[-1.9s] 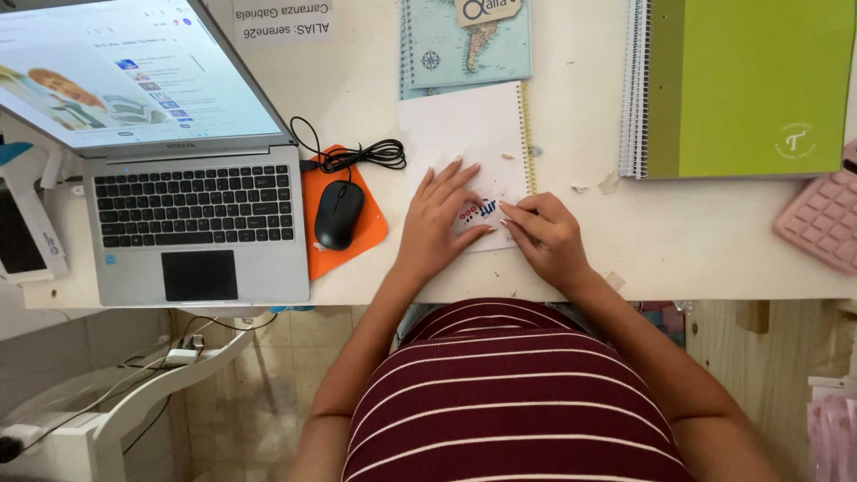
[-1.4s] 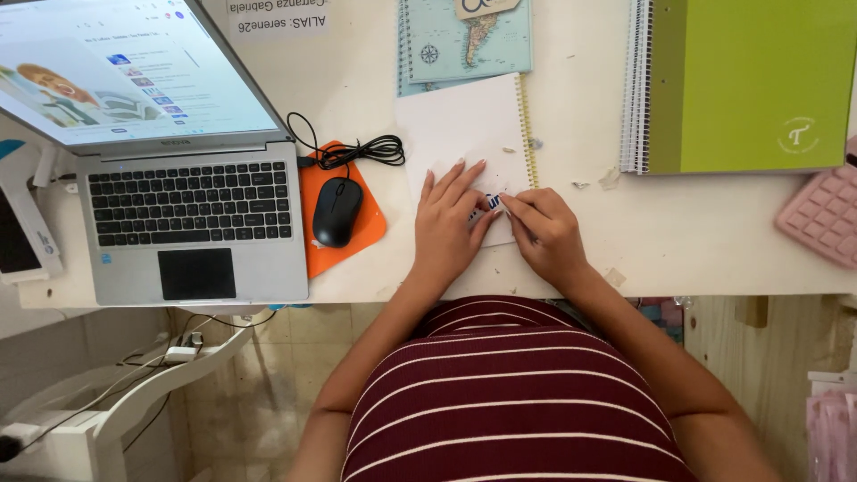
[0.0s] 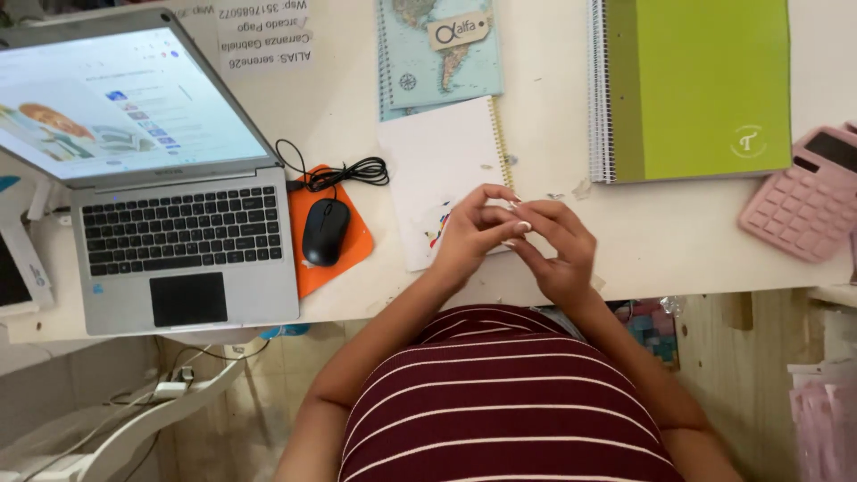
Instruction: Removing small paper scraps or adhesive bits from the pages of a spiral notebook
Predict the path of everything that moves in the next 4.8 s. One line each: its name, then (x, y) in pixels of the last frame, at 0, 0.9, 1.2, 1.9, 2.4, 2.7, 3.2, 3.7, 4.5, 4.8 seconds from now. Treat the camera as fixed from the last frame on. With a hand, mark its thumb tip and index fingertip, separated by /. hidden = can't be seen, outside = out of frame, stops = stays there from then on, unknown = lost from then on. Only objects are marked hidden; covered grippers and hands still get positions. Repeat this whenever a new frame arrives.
small sticker scrap: (486, 167) (486, 167) (486, 167) (486, 167) (502, 173) (513, 177) (539, 175) stops
left hand: (527, 231)/(517, 199) (480, 186)/(498, 204) (466, 184)/(474, 176) (474, 187)/(481, 163) (484, 169)/(486, 163) (511, 177)/(507, 174) (525, 180)/(535, 173) (525, 187)/(538, 175) (538, 191)/(536, 171) (534, 179)/(533, 166)
right hand: (504, 235)/(515, 210) (558, 196)/(552, 189) (554, 195)/(558, 182) (554, 191)/(539, 186) (551, 192)/(539, 193) (510, 204)/(514, 200) (552, 184)/(548, 174) (545, 186)/(543, 181) (549, 187)/(544, 179) (542, 189)/(541, 183)

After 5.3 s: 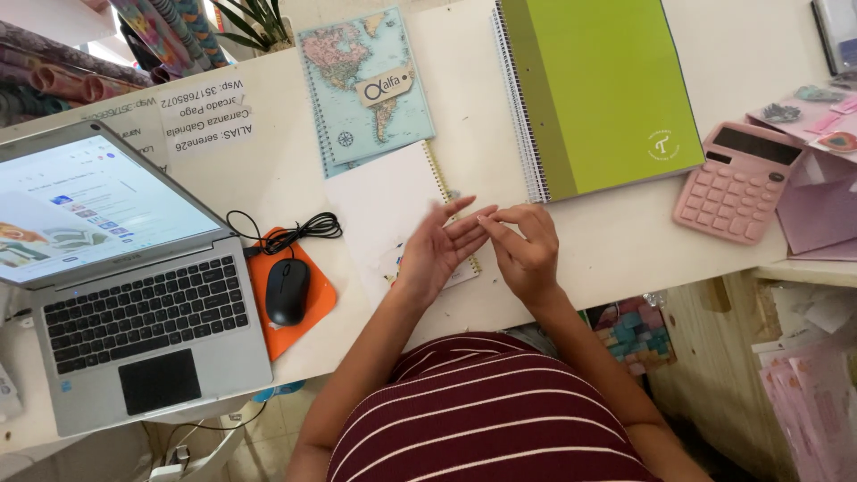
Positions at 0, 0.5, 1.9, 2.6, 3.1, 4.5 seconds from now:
left hand: (435, 204)/(474, 197) (452, 212)/(457, 214) (462, 212)/(478, 205) (453, 213)/(484, 225) (470, 225)/(478, 205) (464, 229)/(469, 264)
right hand: (486, 220)/(480, 221) (496, 219)/(482, 214) (479, 225)/(474, 210) (482, 226)/(478, 223) (473, 234)/(463, 223) (491, 221)/(484, 203)

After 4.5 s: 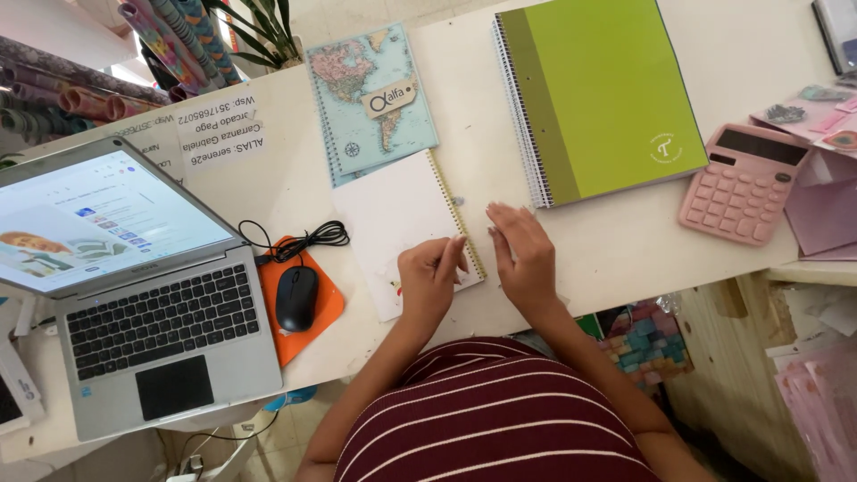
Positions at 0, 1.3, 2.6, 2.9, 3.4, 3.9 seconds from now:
left hand: (465, 235)/(470, 270) (475, 241)/(482, 222) (423, 283)/(407, 241) (433, 290)/(402, 238) (443, 286)/(402, 230) (445, 287)/(403, 229)
right hand: (491, 227)/(484, 209) (490, 225)/(504, 212) (454, 267)/(458, 267) (444, 283)/(444, 284) (450, 292)/(456, 296) (443, 309)/(451, 293)

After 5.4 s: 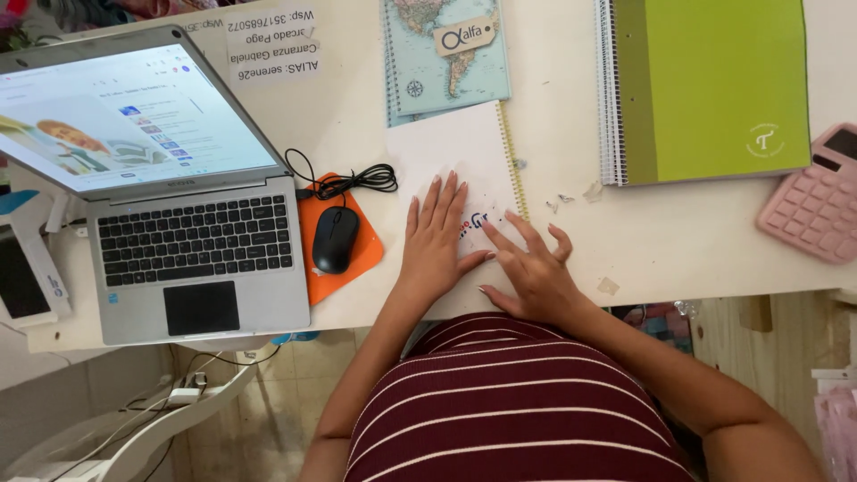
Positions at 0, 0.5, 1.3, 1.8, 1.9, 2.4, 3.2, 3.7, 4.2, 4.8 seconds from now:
left hand: (493, 254)/(464, 188) (495, 254)/(464, 187) (494, 252)/(465, 186) (495, 236)/(467, 183) (489, 233)/(467, 183) (481, 226)/(469, 188) (466, 214)/(468, 188) (474, 221)/(470, 190) (486, 222)/(470, 190) (472, 220)/(469, 193)
right hand: (478, 282)/(500, 260) (489, 278)/(506, 268) (482, 279)/(501, 260) (491, 258)/(507, 252) stops

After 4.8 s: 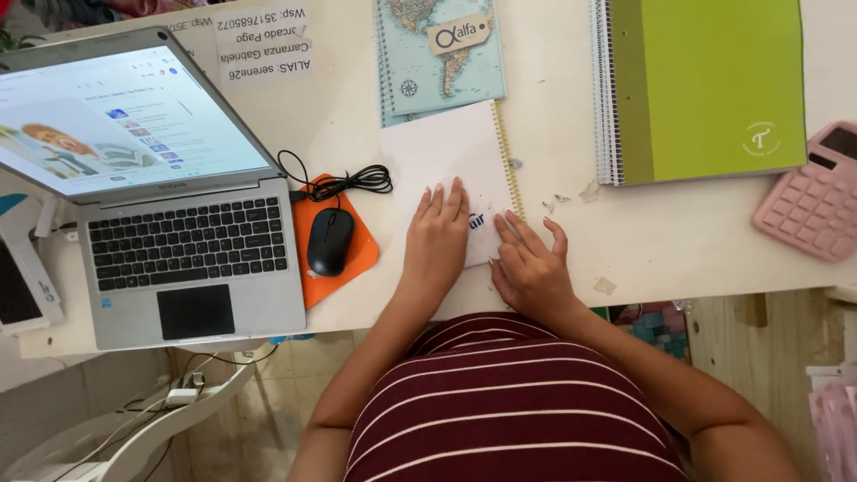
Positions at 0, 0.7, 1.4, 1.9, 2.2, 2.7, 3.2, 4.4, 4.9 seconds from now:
left hand: (468, 221)/(465, 194) (472, 214)/(466, 194) (476, 212)/(467, 194) (473, 220)/(466, 199) (481, 224)/(468, 199) (485, 228)/(471, 205) (483, 226)/(470, 206) (473, 223)/(472, 207) (484, 223)/(474, 206)

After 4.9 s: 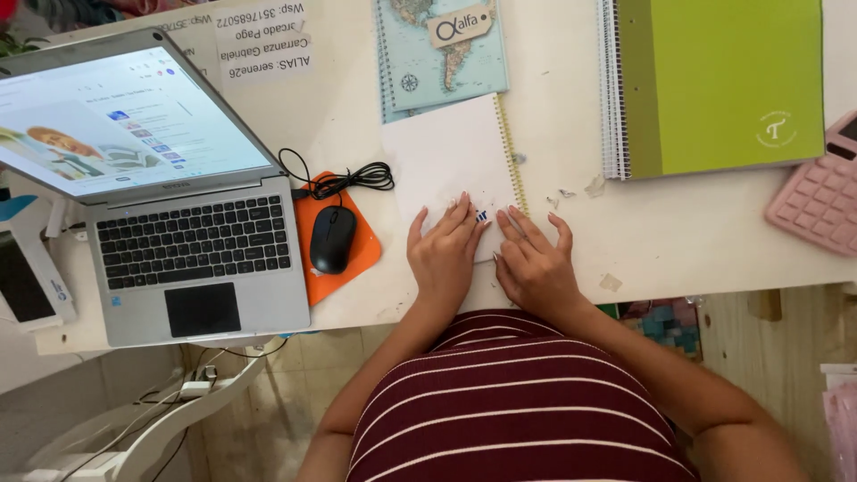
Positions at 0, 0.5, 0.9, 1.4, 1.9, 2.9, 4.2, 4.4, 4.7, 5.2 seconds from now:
left hand: (486, 220)/(475, 204) (487, 233)/(472, 205) (468, 216)/(473, 203) (485, 225)/(477, 221) (485, 218)/(473, 225) (462, 212)/(459, 219) (461, 215)/(453, 222) (454, 210)/(450, 215) (466, 212)/(466, 212) (472, 196)/(530, 213)
right hand: (496, 253)/(504, 251) (496, 252)/(504, 251) (497, 252)/(504, 252) (496, 252)/(504, 250) (495, 252)/(504, 251) (496, 252)/(504, 252) (496, 253)/(504, 251) (497, 253)/(503, 251) (499, 249)/(501, 231) (542, 214)/(543, 212)

